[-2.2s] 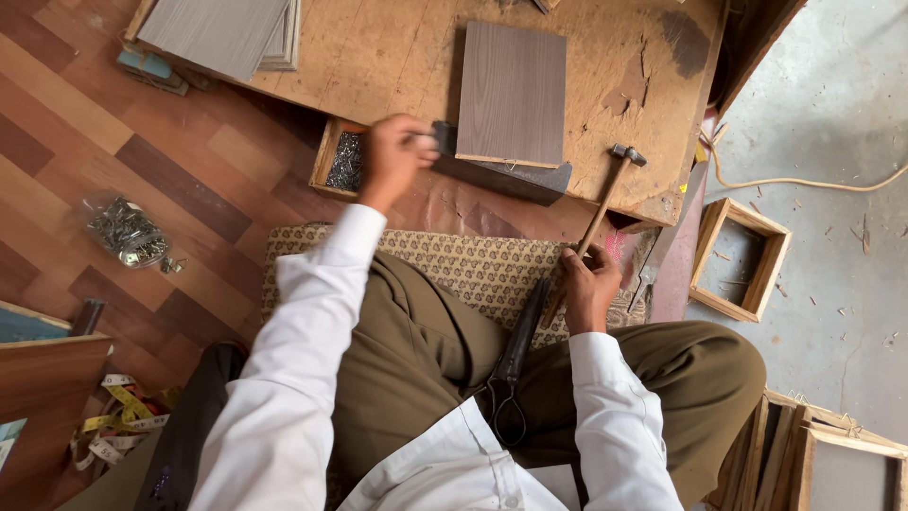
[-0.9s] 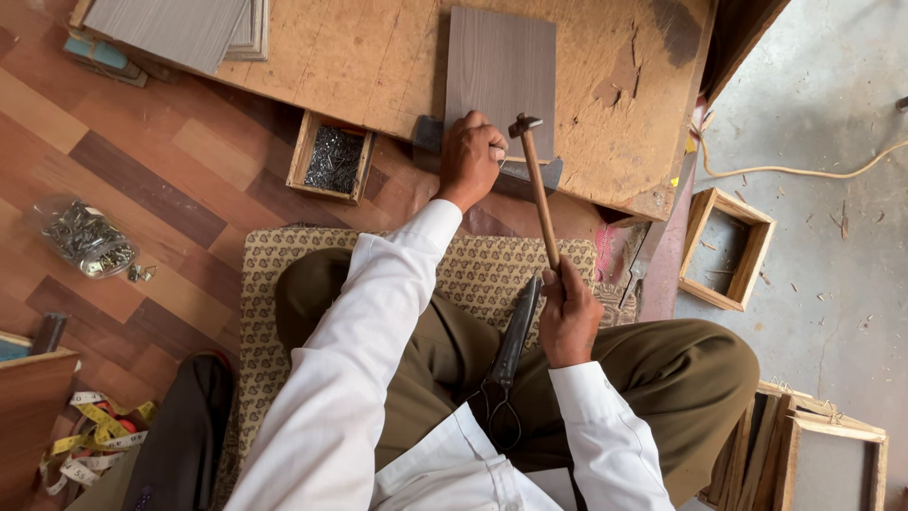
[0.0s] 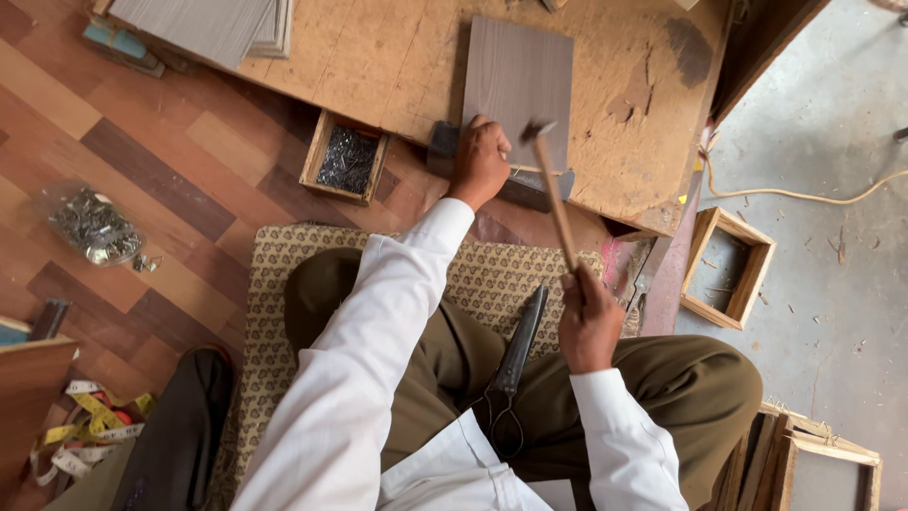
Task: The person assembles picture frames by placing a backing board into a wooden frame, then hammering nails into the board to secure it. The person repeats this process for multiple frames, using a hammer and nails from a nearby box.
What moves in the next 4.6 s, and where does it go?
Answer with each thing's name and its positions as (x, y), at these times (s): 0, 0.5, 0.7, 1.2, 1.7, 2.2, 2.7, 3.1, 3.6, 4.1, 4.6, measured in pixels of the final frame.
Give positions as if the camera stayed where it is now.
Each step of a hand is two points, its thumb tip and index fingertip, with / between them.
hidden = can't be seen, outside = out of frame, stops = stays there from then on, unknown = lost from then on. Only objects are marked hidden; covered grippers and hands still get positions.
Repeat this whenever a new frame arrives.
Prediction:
wooden-handled hammer: (559, 213) (591, 217) (585, 208) (620, 219) (615, 251) stops
wooden frame with gray backing: (518, 94) (533, 97) (532, 95) (538, 89) (620, 117) (651, 217) outside outside outside outside hidden
open wooden frame: (729, 267) (729, 267) (729, 267) (729, 267) (729, 267) (729, 267) (729, 267) (729, 267) (734, 277) (842, 178) (636, 121)
left hand: (502, 147)/(506, 147) (513, 155)/(517, 152) (511, 154)/(516, 152) (528, 171)/(532, 168) (520, 76)/(521, 77) (462, 159)/(463, 161) (414, 165)/(414, 170) (420, 168)/(420, 171) (424, 177)/(420, 179) (460, 170)/(458, 169) (476, 139)/(477, 146)
right hand: (577, 273)/(579, 257) (590, 281)/(595, 266) (590, 283)/(597, 269) (603, 261)/(588, 263) (641, 250)/(655, 236) (721, 314)/(718, 297) outside (739, 386)/(754, 384) (671, 300)/(675, 306) outside/(881, 277) (740, 181)/(727, 188)

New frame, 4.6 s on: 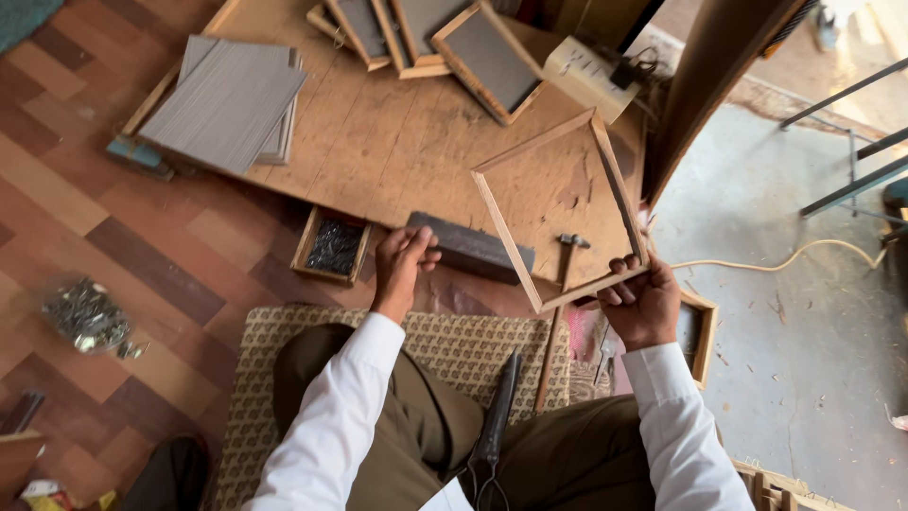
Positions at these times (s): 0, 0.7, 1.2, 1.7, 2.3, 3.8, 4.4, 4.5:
open wooden frame: (559, 210) (470, 205) (486, 189) (490, 185) (510, 195) (469, 208) stops
gray wood-grain backing board: (224, 106) (224, 106) (224, 106) (224, 106) (224, 106) (270, 90) (476, 198) (475, 203)
left hand: (425, 230)/(427, 236) (404, 211)/(400, 203) (400, 217)/(400, 207) (401, 215)/(402, 204) (392, 203)/(392, 190) (259, 161)/(248, 155) (391, 216)/(391, 207) (392, 221)/(392, 211)
right hand: (648, 256)/(638, 263) (519, 253)/(514, 243) (523, 261)/(530, 242) (534, 247)/(527, 246) (589, 228)/(591, 214) (522, 246)/(527, 235) (520, 263)/(529, 239) (516, 270)/(523, 250)

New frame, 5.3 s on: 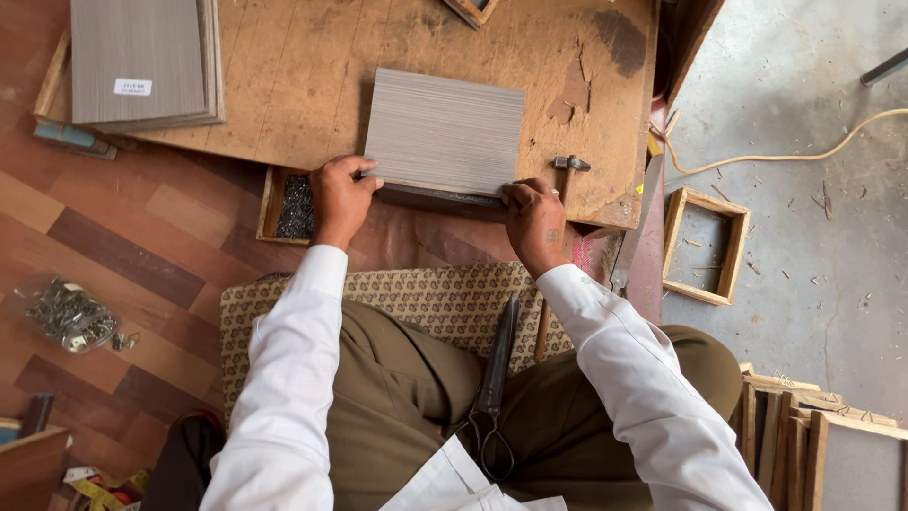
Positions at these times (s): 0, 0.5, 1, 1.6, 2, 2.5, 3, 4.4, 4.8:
wooden-handled hammer: (556, 255) (556, 255) (556, 255) (556, 255) (556, 255) (556, 255) (560, 242) (533, 234) (547, 241)
left hand: (381, 178)/(374, 160) (380, 181)/(373, 158) (313, 220)/(318, 214) (305, 199)/(307, 194) (372, 166)/(378, 161) (488, 174)/(491, 175) (491, 180)/(495, 180) (476, 172)/(477, 176) (480, 171)/(481, 172)
right hand: (512, 195)/(506, 187) (507, 189)/(505, 182) (507, 191)/(504, 186) (501, 190)/(496, 185) (504, 187)/(502, 182) (508, 201)/(508, 181) (555, 286)/(542, 283) (549, 308)/(558, 288) (542, 309)/(550, 295)

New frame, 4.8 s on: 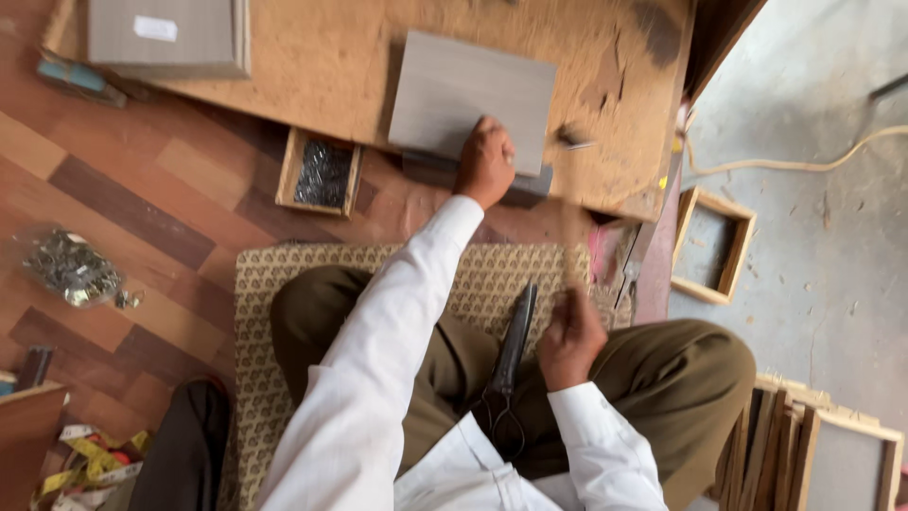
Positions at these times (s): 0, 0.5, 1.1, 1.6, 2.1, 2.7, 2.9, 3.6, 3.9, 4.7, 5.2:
wooden-handled hammer: (572, 227) (531, 224) (506, 221) (506, 217) (507, 216) (508, 216) (508, 217) (500, 214) (521, 193) (517, 197) (599, 220)
gray wood-grain backing board: (472, 104) (472, 100) (498, 102) stops
left hand: (503, 153)/(505, 153) (409, 138)/(408, 117) (377, 132)/(386, 128) (324, 185)/(328, 178) (347, 135)/(345, 122) (449, 149)/(450, 149) (450, 151)/(450, 149) (449, 150)/(451, 148) (437, 146)/(443, 137) (435, 145)/(442, 138) (439, 136)/(419, 108)
right hand: (557, 294)/(565, 281) (535, 278)/(541, 269) (515, 271)/(520, 258) (516, 271)/(521, 261) (515, 269)/(521, 260) (516, 272)/(521, 264) (516, 271)/(523, 261) (521, 271)/(526, 254) (529, 265)/(538, 246) (535, 264)/(544, 251) (582, 256)/(567, 253)

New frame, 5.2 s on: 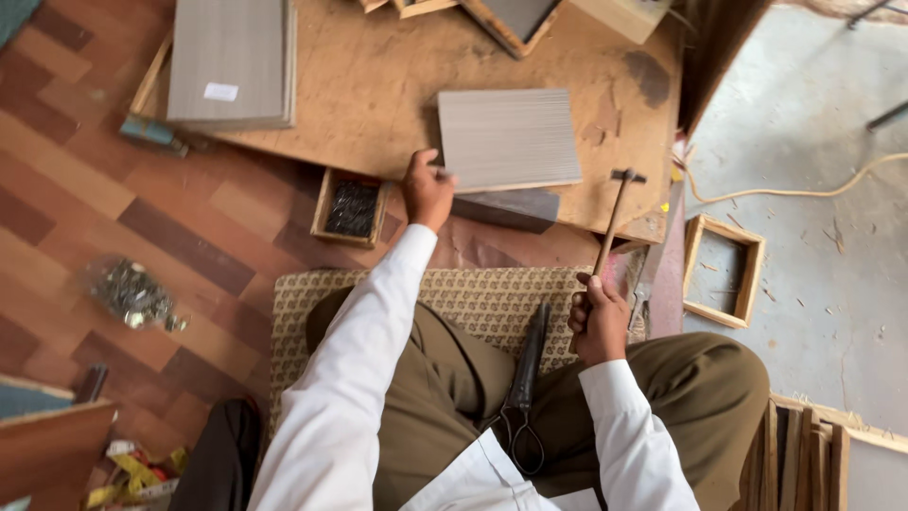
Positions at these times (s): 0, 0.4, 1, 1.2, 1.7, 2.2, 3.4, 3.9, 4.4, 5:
gray wood-grain backing board: (508, 139) (531, 191) (494, 157) (495, 154) (500, 155) (495, 150) (491, 150) stops
left hand: (456, 174)/(437, 150) (460, 195)/(445, 189) (468, 213)/(462, 204) (428, 164)/(416, 164) (430, 175)/(426, 176) (431, 175)/(428, 175) (353, 224)/(363, 219) (359, 205)/(365, 204) (396, 169)/(396, 164) (527, 188)/(528, 189)
right hand: (594, 280)/(580, 278) (566, 274)/(587, 259) (574, 209)/(584, 193) (557, 213)/(566, 202) (553, 213)/(557, 207) (558, 196)/(562, 192) (549, 195)/(559, 194) stops

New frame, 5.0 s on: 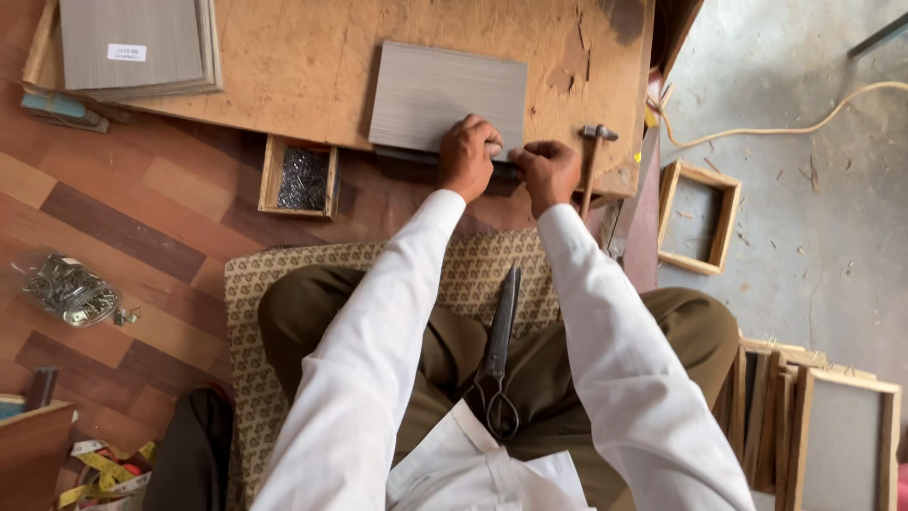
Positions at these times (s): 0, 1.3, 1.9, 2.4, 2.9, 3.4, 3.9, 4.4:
wooden-handled hammer: (585, 210) (547, 206) (535, 217) (562, 194) (543, 205) (512, 215) (496, 205) (495, 207)
gray wood-grain backing board: (448, 101) (450, 100) (453, 100) (455, 102) (454, 101) (452, 99) (475, 99) (475, 99)
left hand: (493, 142)/(495, 143) (499, 147)/(501, 150) (490, 141)/(499, 134) (491, 134)/(500, 132) (487, 137)/(500, 135) (403, 146)/(399, 123) (409, 141)/(406, 134) (313, 192)/(320, 183)
right hand: (517, 154)/(527, 150) (549, 270)/(558, 254) (545, 266)/(551, 253) (556, 268)/(564, 250) (540, 271)/(546, 266) (518, 264)/(524, 259) (505, 255)/(511, 245) (503, 255)/(508, 248)

